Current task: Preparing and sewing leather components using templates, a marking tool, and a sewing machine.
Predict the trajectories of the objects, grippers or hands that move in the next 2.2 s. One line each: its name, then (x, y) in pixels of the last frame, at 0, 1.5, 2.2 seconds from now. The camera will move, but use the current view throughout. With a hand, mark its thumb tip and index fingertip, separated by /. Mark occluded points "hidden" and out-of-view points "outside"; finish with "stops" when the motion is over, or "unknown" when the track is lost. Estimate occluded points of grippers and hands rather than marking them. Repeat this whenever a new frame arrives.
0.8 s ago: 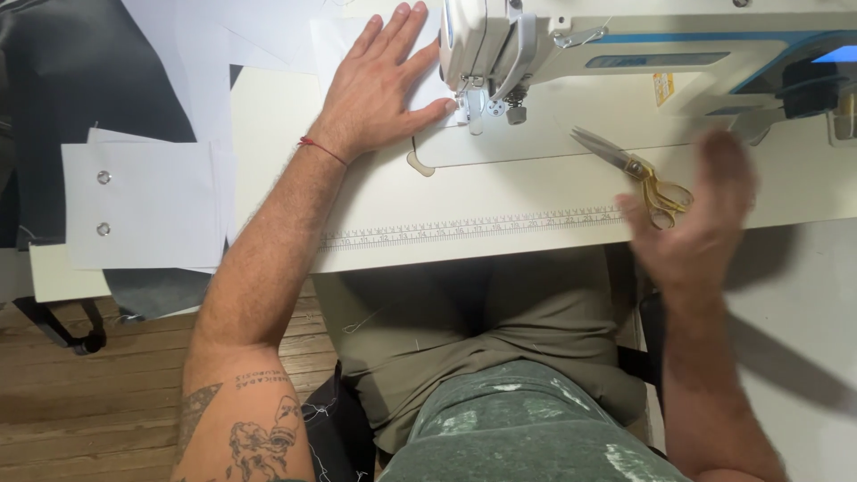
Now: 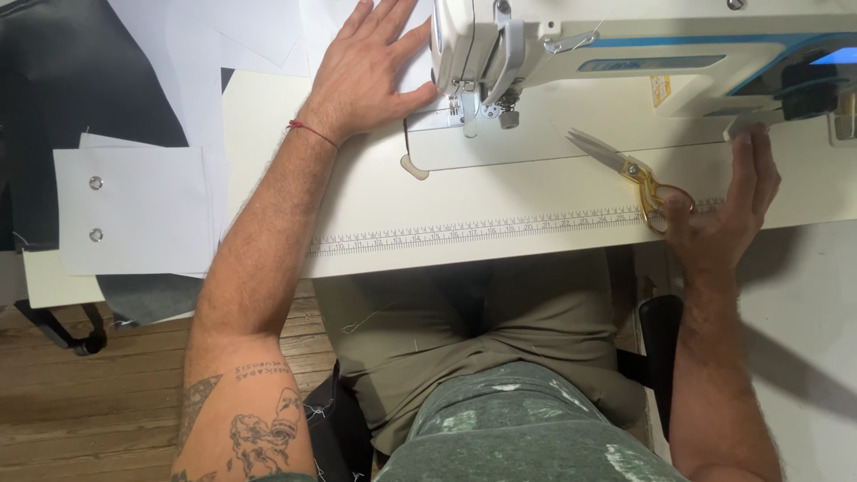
white fabric piece: (395, 56) (369, 38) (347, 45)
left hand: (436, 83)/(436, 24) (428, 70)/(427, 2) (413, 57)/outside
right hand: (670, 193)/(741, 138) (689, 193)/(701, 194) (651, 206)/(658, 198)

